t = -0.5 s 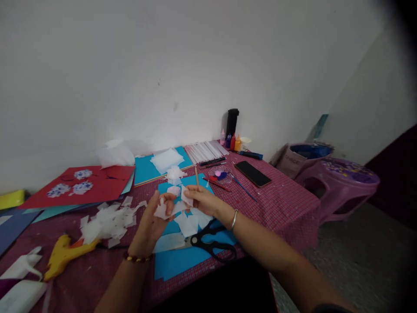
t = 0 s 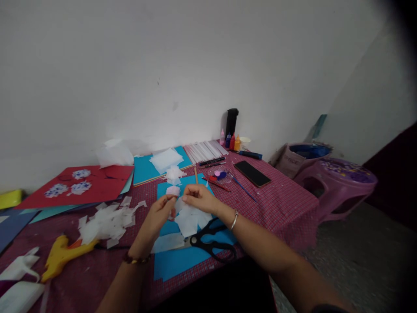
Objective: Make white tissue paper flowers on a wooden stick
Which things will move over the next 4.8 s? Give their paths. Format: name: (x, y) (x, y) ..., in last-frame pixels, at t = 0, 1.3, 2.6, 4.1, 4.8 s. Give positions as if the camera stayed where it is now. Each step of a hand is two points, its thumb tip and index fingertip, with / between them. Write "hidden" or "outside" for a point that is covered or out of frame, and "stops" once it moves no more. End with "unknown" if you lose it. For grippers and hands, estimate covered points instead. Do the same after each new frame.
left hand: (177, 198)/(178, 202) (173, 203)/(173, 207) (176, 209)/(170, 214) (175, 212)/(173, 215) (177, 209)/(174, 213)
right hand: (182, 199)/(188, 202) (182, 197)/(183, 197) (186, 202)/(181, 195) (182, 212)/(179, 202) (185, 209)/(183, 208)

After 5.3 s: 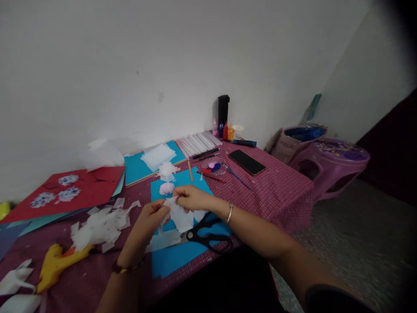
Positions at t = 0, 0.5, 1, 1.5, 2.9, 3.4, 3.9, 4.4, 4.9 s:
white tissue paper strip: (170, 204) (170, 207) (170, 204) (170, 209) (170, 213) (169, 211) (171, 200) (170, 204) (174, 200)
left hand: (169, 208)/(168, 215) (171, 209)/(170, 215) (172, 207)/(170, 213) (171, 210)/(171, 215) (169, 218)/(170, 221) (167, 203)/(168, 216) (171, 203)/(167, 215) (165, 200)/(168, 209) (175, 205)/(175, 210)
right hand: (177, 202)/(175, 204) (176, 210)/(176, 208) (175, 206)/(179, 207) (178, 208)/(177, 209) (177, 214)/(176, 213) (172, 210)/(176, 209) (174, 203)/(178, 204) (172, 197)/(175, 199) (175, 197)/(175, 199)

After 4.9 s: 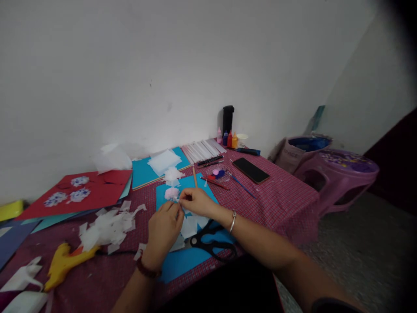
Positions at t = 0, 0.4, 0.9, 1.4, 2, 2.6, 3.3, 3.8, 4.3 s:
white tissue paper strip: (179, 204) (175, 204) (174, 203) (176, 202) (175, 206) (177, 205) (179, 199) (181, 195) (182, 196)
left hand: (180, 209)/(180, 215) (177, 206)/(179, 212) (177, 205)/(177, 208) (177, 205)/(175, 207) (175, 204)/(173, 211) (174, 204)/(175, 210) (170, 200)/(167, 207) (169, 199)/(165, 206) (171, 201)/(167, 195)
right hand: (181, 202)/(181, 203) (179, 206)/(179, 208) (178, 206)/(181, 205) (178, 201)/(182, 205) (179, 205)/(185, 207) (178, 198)/(184, 202) (182, 192)/(187, 196) (184, 190)/(189, 193) (182, 194)/(187, 196)

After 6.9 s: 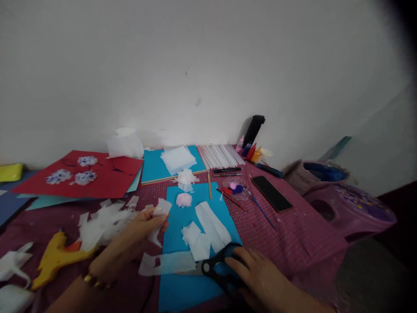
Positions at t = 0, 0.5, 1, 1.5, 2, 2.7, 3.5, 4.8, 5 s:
black-handled scissors: (218, 269) (216, 236) (213, 203) (203, 184) (203, 184) (205, 184) (203, 186) (203, 181) (202, 179)
white tissue paper strip: (160, 217) (159, 212) (171, 196) (175, 179) (177, 177) (173, 179) (181, 180) (179, 169) (181, 173)
left hand: (168, 216)/(165, 221) (166, 221)/(166, 215) (178, 206)/(182, 190) (176, 190)/(186, 172) (183, 181)/(183, 180) (176, 173)/(175, 174) (185, 177)/(183, 181) (183, 166)/(178, 170) (184, 169)/(179, 172)

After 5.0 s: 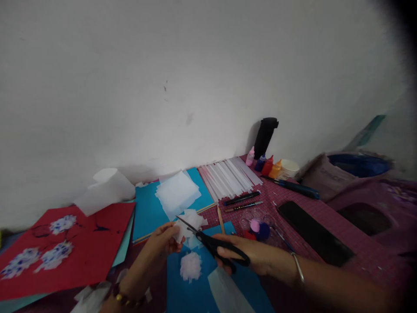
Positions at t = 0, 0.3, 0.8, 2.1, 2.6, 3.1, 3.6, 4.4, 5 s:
black-handled scissors: (212, 244) (211, 241) (212, 238) (217, 262) (213, 258) (212, 245) (213, 236) (211, 237) (210, 238)
white tissue paper strip: hidden hidden hidden (160, 270) (165, 250) (170, 246) (171, 237) (172, 231) (172, 227)
left hand: (183, 225)/(177, 227) (187, 221)/(181, 226) (182, 242)/(182, 223) (162, 270)/(153, 280) (172, 229)/(168, 236) (177, 219)/(173, 225) (177, 216)/(171, 218) unknown
right hand: (219, 253)/(212, 254) (217, 249)/(212, 252) (219, 237)/(214, 250) (230, 274)/(211, 264) (227, 273)/(212, 265) (222, 252)/(211, 251) (224, 235)/(211, 246) (216, 248)/(208, 242) (221, 244)/(214, 249)

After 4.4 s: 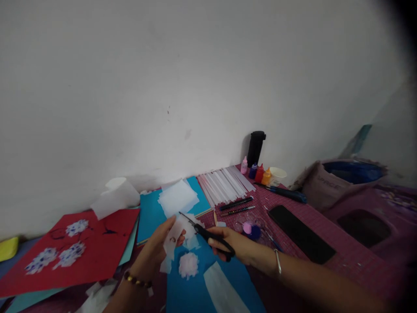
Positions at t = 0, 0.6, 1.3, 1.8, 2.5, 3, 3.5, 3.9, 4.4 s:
black-handled scissors: (205, 235) (204, 235) (205, 233) (204, 234) (204, 234) (203, 232) (215, 240) (221, 252) (227, 252)
white tissue paper strip: (172, 231) (172, 228) (182, 231) (173, 222) (183, 229) (176, 228) (174, 235) stops
right hand: (208, 242)/(204, 240) (213, 238)/(209, 246) (209, 235)/(208, 241) (211, 236)/(207, 243) (202, 246)/(202, 241) (211, 230)/(204, 243) (224, 245)/(217, 253) (231, 261)/(222, 264) (236, 262)/(225, 263)

